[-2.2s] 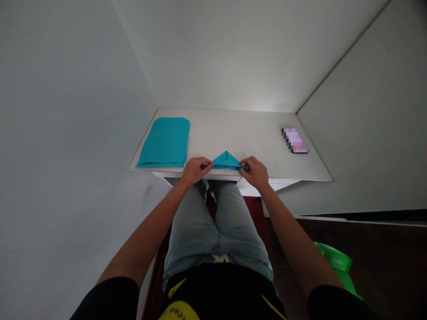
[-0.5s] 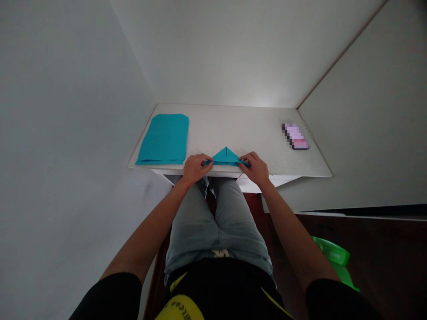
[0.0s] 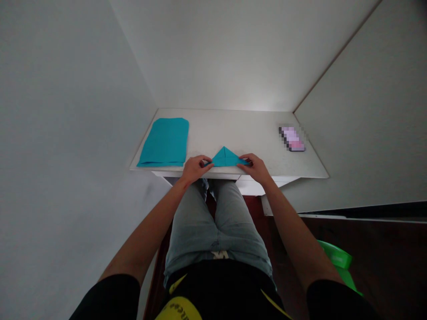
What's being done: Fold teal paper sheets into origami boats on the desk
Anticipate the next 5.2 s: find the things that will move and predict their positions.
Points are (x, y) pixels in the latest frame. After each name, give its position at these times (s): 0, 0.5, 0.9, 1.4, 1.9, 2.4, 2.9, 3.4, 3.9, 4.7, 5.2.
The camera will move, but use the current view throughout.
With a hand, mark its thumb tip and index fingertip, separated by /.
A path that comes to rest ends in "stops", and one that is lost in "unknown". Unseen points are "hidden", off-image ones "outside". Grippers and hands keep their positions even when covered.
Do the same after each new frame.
teal origami paper boat: (225, 158) (224, 158) (223, 157) (227, 157) (227, 156) (235, 152) (227, 157) (227, 164) (225, 172) (225, 160) (232, 156)
left hand: (213, 165)/(211, 162) (212, 165)/(211, 161) (212, 162)/(209, 160) (217, 164)/(214, 160) (215, 161)/(214, 161) (222, 159)/(222, 161) (215, 157)/(216, 149) (218, 159)/(215, 162) (219, 179)/(224, 167) (214, 158)/(218, 157) (223, 156)/(223, 154)
right hand: (237, 164)/(239, 159) (238, 162)/(239, 159) (239, 161)/(240, 157) (243, 158)/(244, 159) (239, 161)/(241, 154) (241, 154)/(255, 143) (238, 162)/(233, 158) (236, 159)/(234, 152) (231, 181)/(229, 169) (235, 156)/(235, 155) (240, 146)/(241, 145)

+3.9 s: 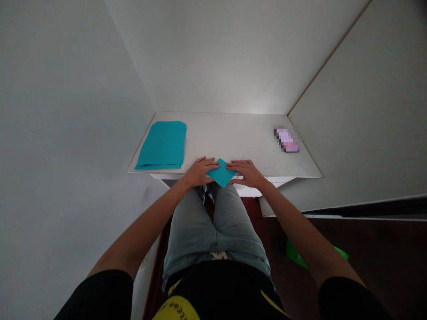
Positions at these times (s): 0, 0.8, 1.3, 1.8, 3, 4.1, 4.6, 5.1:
teal origami paper boat: (222, 173) (222, 162) (228, 158) (227, 155) stops
left hand: (216, 181)/(221, 169) (211, 160)/(215, 159) (220, 158)/(220, 156) (219, 156)/(220, 149) (211, 154)/(215, 148) (221, 158)/(224, 155) (217, 150)/(213, 142) (222, 160)/(220, 156)
right hand: (228, 182)/(226, 170) (231, 157)/(231, 157) (236, 148)/(237, 147) (237, 148)/(235, 143) (234, 149)/(230, 146) (220, 166)/(231, 139) (220, 166)/(217, 152) (227, 154)/(226, 151)

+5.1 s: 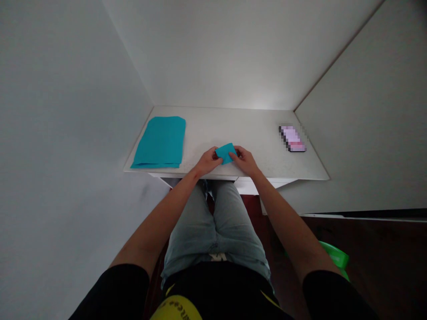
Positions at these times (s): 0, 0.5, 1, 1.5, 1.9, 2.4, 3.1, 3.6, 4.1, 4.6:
teal origami paper boat: (225, 153) (225, 158) (227, 162) (230, 156) (226, 148) (228, 153) (226, 150) (227, 153) (221, 152) (237, 154)
left hand: (223, 158)/(221, 154) (223, 149)/(221, 155) (225, 152)/(224, 158) (223, 149)/(220, 157) (208, 140)/(206, 146) (223, 151)/(220, 153) (207, 139)/(208, 150) (210, 141)/(210, 151) (203, 138)/(207, 145) (216, 146)/(216, 150)
right hand: (229, 153)/(228, 149) (232, 149)/(234, 156) (227, 154)/(229, 158) (237, 144)/(233, 149) (249, 141)/(246, 143) (232, 151)/(232, 150) (257, 140)/(243, 138) (251, 143)/(239, 144) (230, 152)/(233, 157) (249, 163)/(246, 164)

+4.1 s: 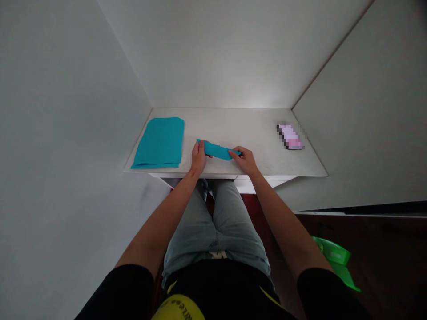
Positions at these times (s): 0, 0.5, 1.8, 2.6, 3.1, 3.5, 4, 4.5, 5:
teal origami paper boat: (219, 151) (235, 153) (273, 134) stops
teal paper sheet: (160, 141) (160, 141) (159, 142) (159, 144) (211, 127) (236, 146) (230, 143) (228, 150) (226, 149)
left hand: (202, 137)/(206, 145) (215, 146)/(215, 149) (224, 156)/(225, 158) (226, 158)/(225, 160) (224, 156)/(222, 161) (218, 163)/(211, 144) (211, 152)/(207, 158) (217, 163)/(212, 158) (214, 157)/(204, 138)
right hand: (229, 151)/(232, 156) (247, 161)/(245, 162) (177, 163)/(174, 155) (170, 157)/(173, 157) (245, 127)/(238, 124) (257, 161)/(252, 163) (244, 156)/(247, 150) unknown

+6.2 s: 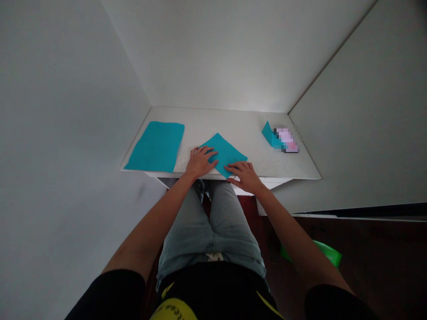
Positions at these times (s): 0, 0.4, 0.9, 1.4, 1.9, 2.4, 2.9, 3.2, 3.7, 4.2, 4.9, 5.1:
teal paper sheet: (222, 154) (221, 150) (234, 151) (224, 157) stops
left hand: (216, 160)/(219, 153) (218, 162)/(220, 156) (214, 153)/(207, 144) (208, 149)/(203, 153) (207, 150)/(202, 142) (207, 149)/(204, 144) (208, 151)/(206, 145) (208, 151)/(207, 148) (207, 151)/(207, 150) (207, 151)/(207, 151) stops
right hand: (227, 179)/(224, 168) (228, 161)/(229, 164) (253, 140)/(249, 143) (239, 152)/(243, 147) (244, 149)/(250, 139) (244, 149)/(245, 142) (243, 149)/(246, 142) stops

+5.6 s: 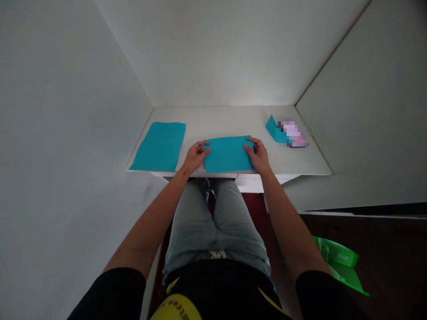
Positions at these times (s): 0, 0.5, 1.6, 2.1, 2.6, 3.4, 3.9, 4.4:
left hand: (212, 149)/(209, 144) (210, 150)/(207, 144) (206, 145)/(202, 151) (206, 144)/(203, 149) (220, 161)/(215, 144) (220, 161)/(224, 159) (221, 159)/(223, 152) (216, 159)/(222, 155)
right hand: (244, 146)/(246, 140) (240, 151)/(242, 141) (243, 146)/(249, 151) (244, 145)/(250, 152) (243, 146)/(248, 136) (232, 165)/(230, 162) (233, 157)/(229, 149) (229, 164)/(228, 154)

